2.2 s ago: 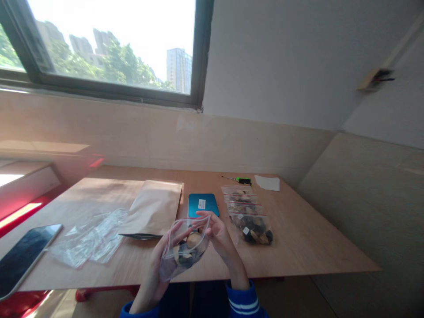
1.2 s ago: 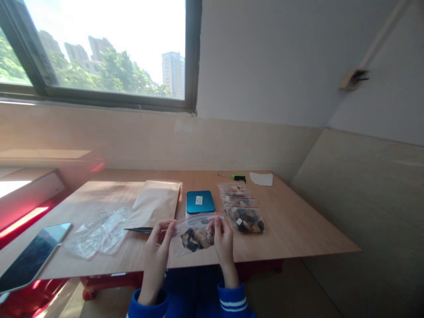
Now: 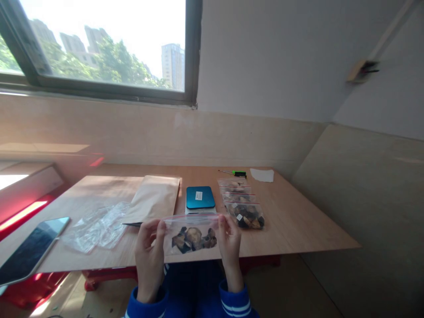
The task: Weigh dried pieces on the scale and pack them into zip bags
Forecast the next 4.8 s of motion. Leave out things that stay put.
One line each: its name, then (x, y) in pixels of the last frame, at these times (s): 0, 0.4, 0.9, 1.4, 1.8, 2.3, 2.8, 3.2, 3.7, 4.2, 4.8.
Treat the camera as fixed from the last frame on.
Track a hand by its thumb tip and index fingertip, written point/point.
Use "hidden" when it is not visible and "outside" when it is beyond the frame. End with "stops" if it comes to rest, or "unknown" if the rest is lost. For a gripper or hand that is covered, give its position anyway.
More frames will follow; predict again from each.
filled clear zip bag: (191, 237) (189, 233) (186, 236) (185, 235) (183, 237) (182, 238) (183, 238) (244, 234) (253, 225) (249, 218) (249, 218)
left hand: (164, 223)/(162, 224) (176, 224)/(177, 223) (176, 228)/(177, 225) (171, 224)/(171, 224) (170, 225)/(169, 225) (166, 224)/(165, 225) (162, 223)/(163, 226) (180, 229)/(184, 227) (130, 227)/(143, 210) (147, 221)/(152, 209) (151, 199)/(157, 192)
right hand: (220, 216)/(212, 219) (183, 221)/(178, 222) (184, 217)/(178, 228) (186, 217)/(178, 228) (186, 222)/(179, 229) (192, 224)/(187, 230) (203, 229)/(199, 234) (255, 212)/(249, 212) (246, 224)/(252, 213) (207, 220)/(202, 210) (161, 217)/(162, 223)

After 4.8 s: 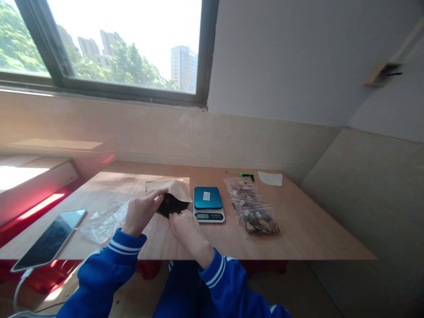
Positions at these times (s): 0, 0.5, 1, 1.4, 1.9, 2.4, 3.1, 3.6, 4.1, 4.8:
kraft paper pouch: (169, 196) (174, 201) (173, 199) (179, 195) (178, 190) (177, 191) (175, 193) (165, 194) stops
dark dried peel pieces: hidden hidden hidden (181, 202) (206, 187) (206, 197) (210, 198) stops
left hand: (162, 196)/(168, 190) (172, 208)/(179, 201) (172, 203)/(177, 198) (173, 191)/(176, 190) (170, 186)/(171, 184) (169, 189)/(171, 187) (171, 193)/(174, 190) (161, 199)/(165, 194) (158, 194)/(161, 190) (159, 195)/(162, 191)

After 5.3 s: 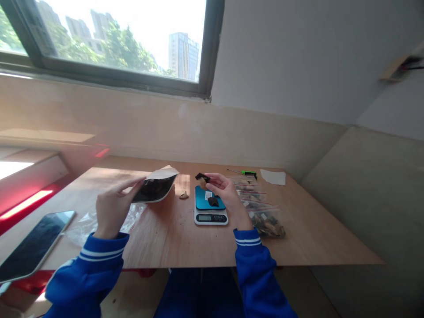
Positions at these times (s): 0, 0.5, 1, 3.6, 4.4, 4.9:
kraft paper pouch: (156, 185) (155, 185) (158, 186) (167, 194) (166, 193) (166, 198)
tan and black dried peel pieces: (202, 180) (206, 192) (210, 193) stops
tan dried peel piece: (184, 195) (184, 195) (183, 195) (200, 197) stops
left hand: (141, 183)/(139, 179) (138, 184)/(136, 179) (142, 187)/(141, 182) (159, 205)/(161, 197) (159, 202)/(157, 195) (158, 213)/(161, 204)
right hand: (203, 187)/(201, 178) (206, 191)/(202, 189) (185, 197)/(183, 191) unknown

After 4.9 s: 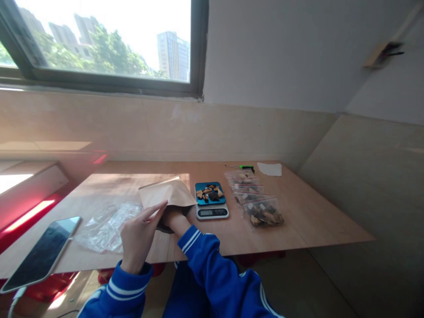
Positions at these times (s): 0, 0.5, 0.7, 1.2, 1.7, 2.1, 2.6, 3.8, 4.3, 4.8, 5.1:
kraft paper pouch: (168, 197) (167, 196) (167, 195) (165, 192) (163, 191) (164, 187) (163, 190) (171, 196) (171, 195) (167, 191) (167, 192)
small dark dried peel piece: hidden hidden hidden hidden hidden hidden hidden hidden hidden (197, 206) (203, 198)
left hand: (161, 211)/(164, 202) (160, 207)/(161, 199) (160, 205)/(161, 197) (157, 201)/(156, 194) (153, 201)/(152, 195) (161, 207)/(164, 202) (131, 232)/(132, 228) (163, 202)/(167, 195) (163, 200)/(168, 195) (161, 203)/(164, 199) (161, 207)/(164, 204)

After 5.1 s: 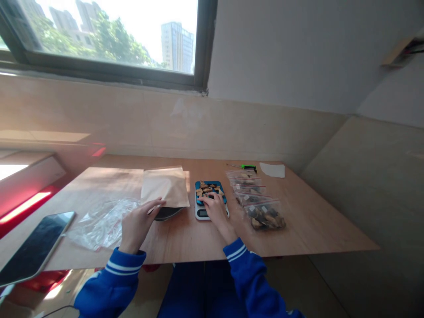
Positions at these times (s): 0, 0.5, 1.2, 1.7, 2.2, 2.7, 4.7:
kraft paper pouch: (166, 190) (166, 192) (166, 192) (166, 192) (173, 192) (171, 198) (165, 196)
left hand: (158, 207)/(162, 202) (142, 219)/(148, 208) (132, 227)/(130, 228) (158, 213)/(157, 203) (157, 193)/(158, 187) (160, 206)/(163, 201) (121, 236)/(122, 236)
right hand: (206, 201)/(197, 199) (225, 216)/(212, 212) (237, 227)/(225, 224) (230, 230)/(218, 228) (165, 219)/(159, 214) unknown

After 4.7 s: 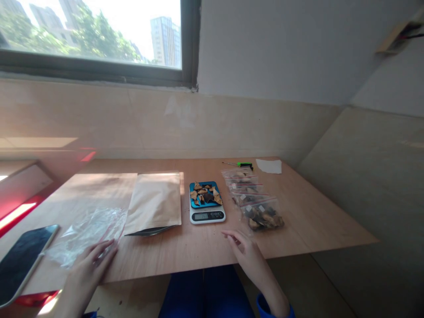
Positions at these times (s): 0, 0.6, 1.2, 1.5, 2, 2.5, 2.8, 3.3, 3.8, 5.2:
clear zip bag with red seal: (101, 231) (181, 217) (194, 250) (196, 264) (186, 222) (184, 216) (188, 216) (193, 213) (193, 213) (195, 216)
dark dried peel pieces: (209, 197) (209, 197) (209, 197) (209, 197) (209, 197) (210, 195) (210, 190) (201, 202) (190, 227) (191, 231)
left hand: (110, 248)/(112, 248) (170, 249)/(168, 254) (180, 245)/(180, 224) (195, 250)/(197, 227) (169, 223)/(165, 212) (174, 216)/(169, 206) (178, 215)/(174, 205) (189, 217)/(184, 204) (184, 218)/(177, 206) (184, 219)/(179, 208)
right hand: (229, 237)/(221, 235) (181, 245)/(176, 240) (197, 250)/(207, 273) (194, 253)/(207, 263) (212, 205)/(211, 200) (212, 198)/(207, 191) (213, 193)/(210, 185) (204, 205)/(197, 198) (226, 193)/(220, 188) (199, 192)/(194, 187)

